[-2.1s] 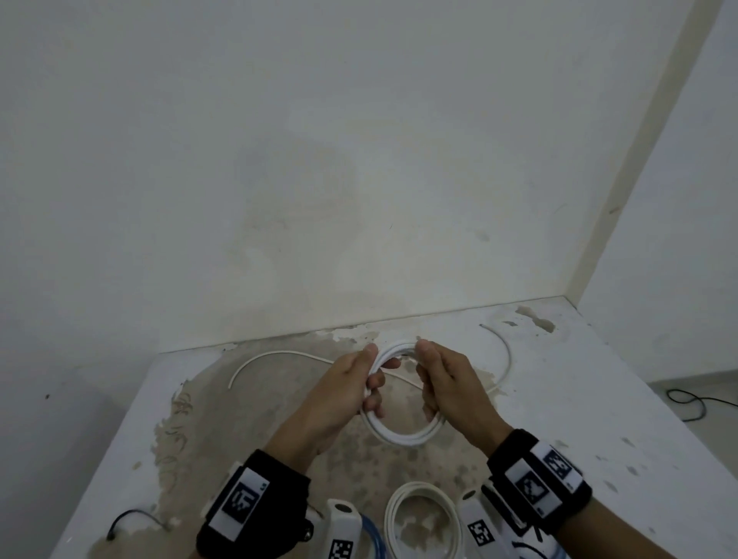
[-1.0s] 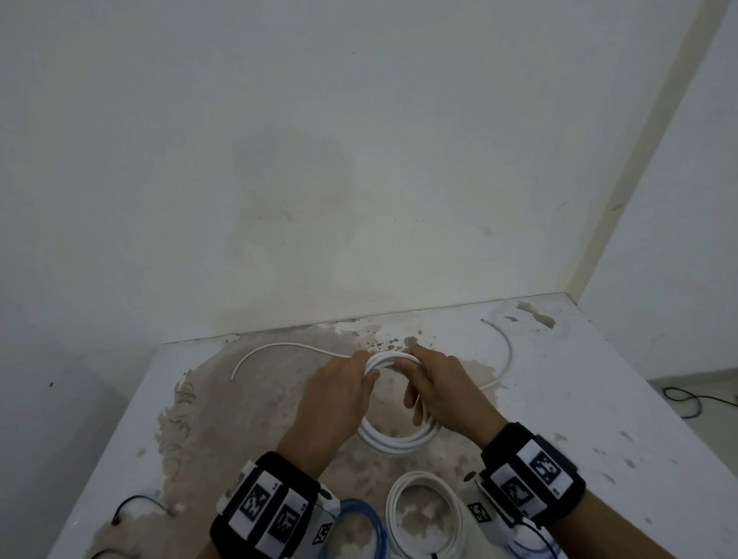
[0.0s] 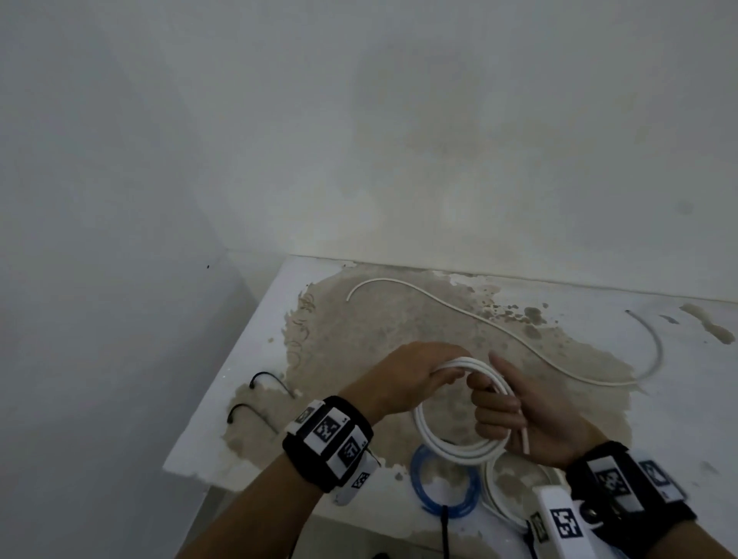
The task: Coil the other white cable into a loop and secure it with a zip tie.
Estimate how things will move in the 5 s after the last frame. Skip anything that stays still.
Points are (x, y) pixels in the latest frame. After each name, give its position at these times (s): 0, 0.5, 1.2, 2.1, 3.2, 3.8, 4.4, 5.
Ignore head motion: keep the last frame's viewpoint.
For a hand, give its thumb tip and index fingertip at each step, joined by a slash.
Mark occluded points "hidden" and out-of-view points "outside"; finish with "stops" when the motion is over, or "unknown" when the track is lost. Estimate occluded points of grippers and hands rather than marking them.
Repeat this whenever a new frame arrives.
coiled white cable: (464, 411) (460, 393) (501, 391) (541, 343) (551, 342) (561, 368) (554, 360) (551, 355)
black zip tie: (249, 408) (230, 411) (385, 348) (529, 372) (575, 356) (579, 340) (581, 334) (576, 327)
left hand: (462, 366)/(471, 362) (279, 396)/(272, 401) (375, 367)/(373, 372) (491, 356)/(500, 381) (548, 351)/(566, 346) (550, 348)/(559, 372) (545, 344)/(554, 375) (545, 337)/(548, 368)
right hand: (478, 360)/(476, 385) (484, 354)/(484, 375) (523, 351)/(525, 378) (550, 350)/(547, 386) (578, 340)/(562, 331) (577, 335)/(559, 326) (573, 328)/(553, 318) (565, 327)/(550, 317)

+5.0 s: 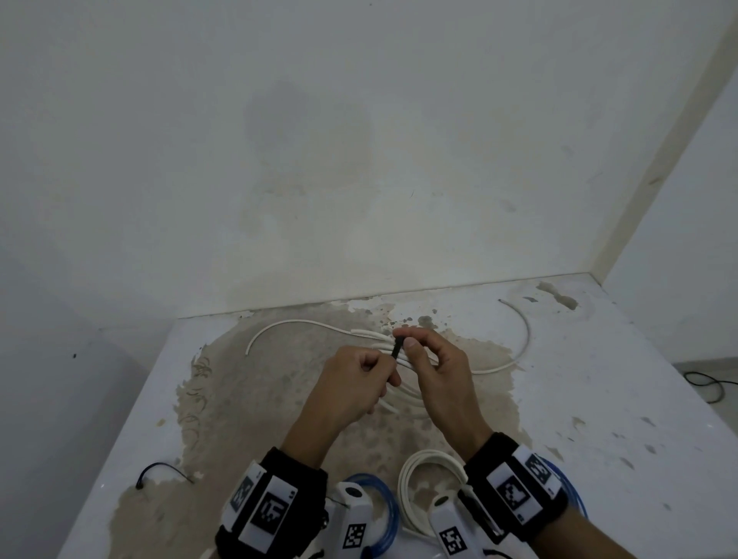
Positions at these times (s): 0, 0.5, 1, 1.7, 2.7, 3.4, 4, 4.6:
coiled white cable: (402, 371) (402, 383) (407, 384) (419, 383) (426, 413) (399, 365) (404, 381) (393, 400)
black zip tie: (397, 347) (397, 347) (397, 341) (408, 349) (413, 357) (405, 353) (394, 357) (388, 371)
left hand: (392, 356)/(398, 386) (399, 345)/(398, 390) (397, 348)/(403, 384) (396, 348)/(399, 361) (401, 362)/(406, 372) (391, 345)/(425, 346) (378, 343)/(409, 353) (399, 349)/(414, 365)
right hand: (410, 341)/(396, 336) (411, 340)/(394, 336) (409, 340)/(394, 335) (422, 344)/(411, 338) (416, 364)/(407, 360) (409, 360)/(411, 351) (411, 354)/(403, 353) (415, 358)/(410, 371)

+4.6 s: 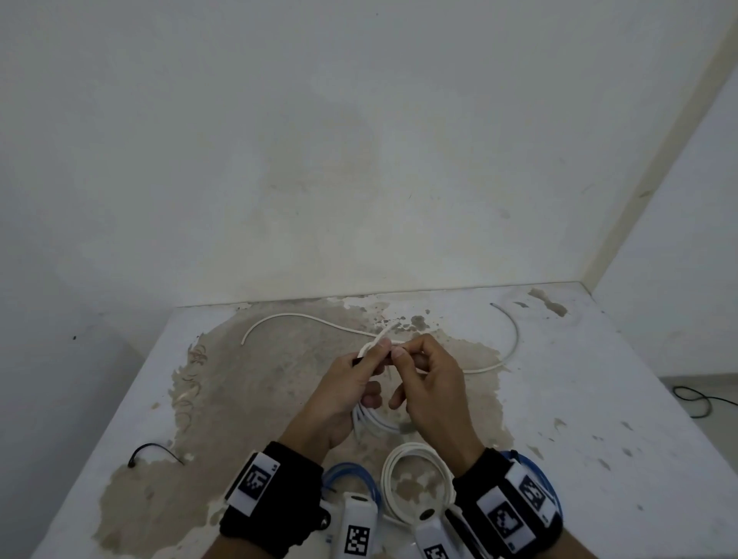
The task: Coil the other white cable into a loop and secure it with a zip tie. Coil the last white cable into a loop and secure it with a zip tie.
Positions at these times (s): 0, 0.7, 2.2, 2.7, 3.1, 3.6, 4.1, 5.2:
coiled white cable: (378, 386) (392, 369) (457, 377) (546, 413) (549, 410) (569, 424) (618, 462) (581, 466)
black zip tie: (375, 358) (395, 372) (484, 423) (566, 441) (546, 422) (563, 422) (604, 466) hidden
left hand: (386, 339)/(401, 356) (386, 346)/(395, 344) (495, 412)/(490, 390) (521, 404)/(505, 376) (522, 381)/(529, 406) (523, 413)/(531, 434) (580, 460)/(575, 473) (410, 457)/(407, 445)
right hand: (400, 347)/(396, 359) (420, 376)/(413, 384) (505, 409)/(490, 439) (562, 403)/(543, 408) (558, 392)/(544, 395) (581, 397)/(567, 411) (602, 422)/(609, 441) (566, 450)/(568, 443)

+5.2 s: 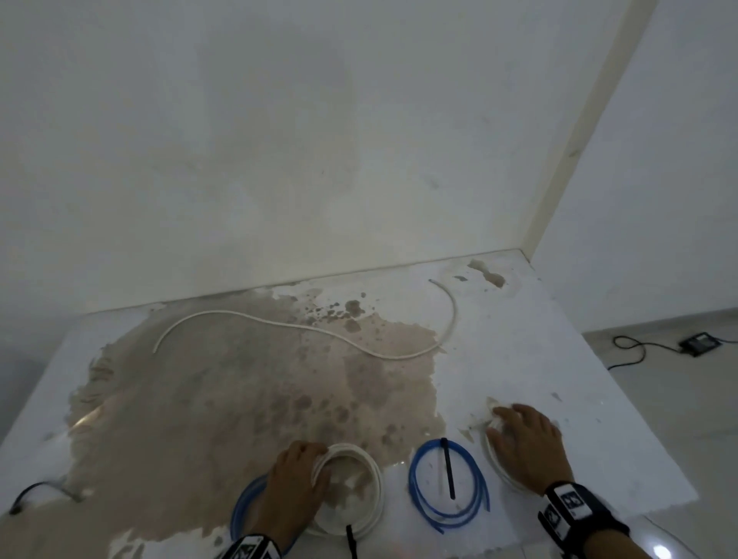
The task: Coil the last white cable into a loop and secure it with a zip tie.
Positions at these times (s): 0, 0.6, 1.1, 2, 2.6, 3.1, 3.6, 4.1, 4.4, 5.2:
short white cable: (323, 331) (333, 338) (334, 367) (337, 298) (257, 280) (168, 289) (251, 317) (258, 327) (286, 362) (293, 388)
left hand: (331, 463)/(331, 449) (430, 370)/(423, 364) (430, 350)/(434, 366) (297, 309)/(314, 305) (178, 240)/(178, 264) (28, 237)/(31, 255) (203, 285)/(217, 300) (187, 300)/(197, 298) (216, 339)/(201, 349) (247, 337)/(237, 366)
right hand: (492, 434)/(498, 423) (490, 448)/(498, 432) (454, 351)/(451, 328) (341, 319)/(333, 322) (231, 368)/(227, 390) (333, 271)/(349, 284) (196, 314)/(185, 306) (251, 407)/(251, 403) (318, 370)/(305, 374) (281, 348)/(262, 334)

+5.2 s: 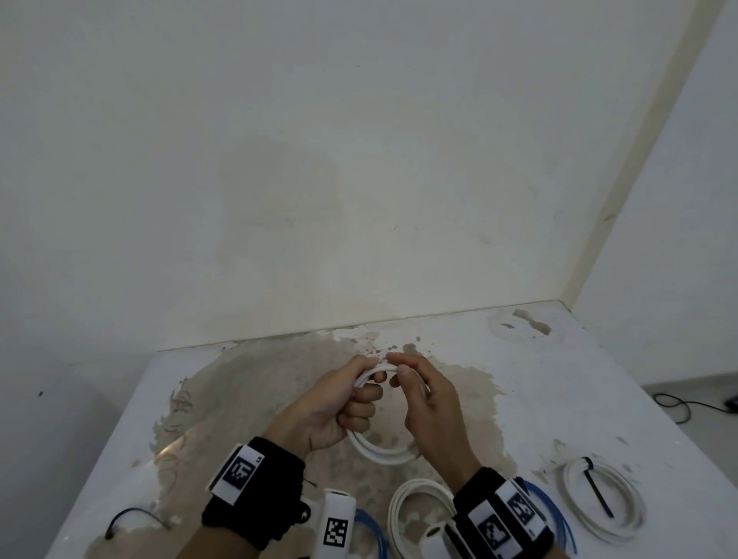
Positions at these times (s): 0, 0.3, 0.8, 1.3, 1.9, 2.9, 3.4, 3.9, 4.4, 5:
short white cable: (386, 415) (384, 433) (376, 431) (347, 446) (273, 488) (279, 465) (306, 474) (313, 469) (333, 437) (369, 399)
black zip tie: (134, 509) (134, 509) (134, 509) (134, 509) (134, 509) (143, 532) (154, 510) (228, 458) (299, 402) (334, 382)
left hand: (376, 358)/(375, 381) (383, 367)/(379, 391) (375, 361)/(371, 372) (350, 379)/(347, 393) (287, 419)/(275, 431) outside/(117, 554) (137, 534)/(132, 526) (213, 487)/(209, 482) (305, 425)/(307, 438) (356, 403)/(366, 399)
right hand: (405, 368)/(389, 356) (401, 377)/(381, 376) (393, 376)/(376, 366) (361, 400)/(351, 386) (291, 428)/(279, 462) (298, 425)/(294, 452) (326, 432)/(323, 457) (332, 428)/(329, 454) (350, 402)/(349, 431) (380, 388)/(382, 422)

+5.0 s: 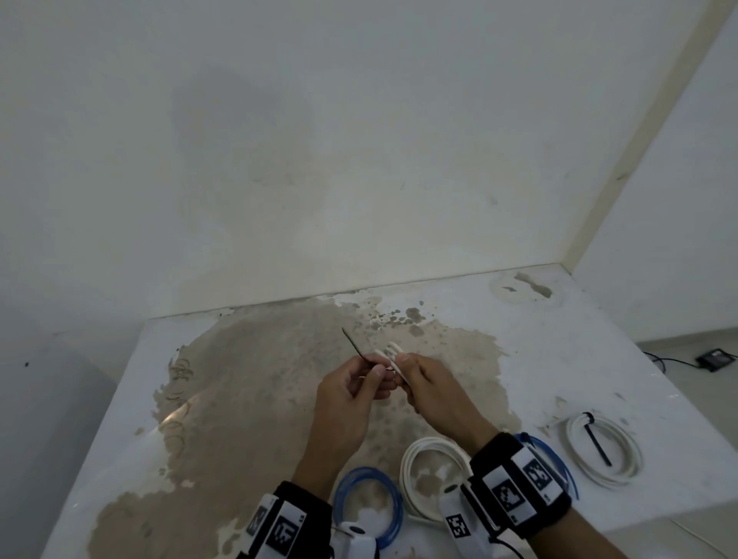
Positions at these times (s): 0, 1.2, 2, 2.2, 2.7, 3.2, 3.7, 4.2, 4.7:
short white cable: (390, 363) (419, 367) (411, 381) (413, 378) (403, 386) (407, 376) (382, 346) (396, 358) (401, 363)
black zip tie: (355, 347) (428, 329) (361, 319) (365, 315) (355, 316) (346, 309) (310, 304) (343, 305) (358, 302)
left hand: (377, 368)/(389, 364) (432, 368)/(430, 341) (389, 340)/(403, 331) (390, 337)/(407, 326) (377, 337)/(399, 323) (365, 322)/(392, 314) (329, 304)/(349, 296) (362, 315)/(383, 315) (368, 307)/(401, 311)
right hand: (401, 352)/(406, 386) (424, 338)/(415, 374) (428, 352)/(418, 345) (433, 346)/(423, 342) (416, 348)/(406, 345) (435, 348)/(427, 325) (440, 382)/(446, 363) (443, 326)/(427, 300) (426, 320)/(407, 302)

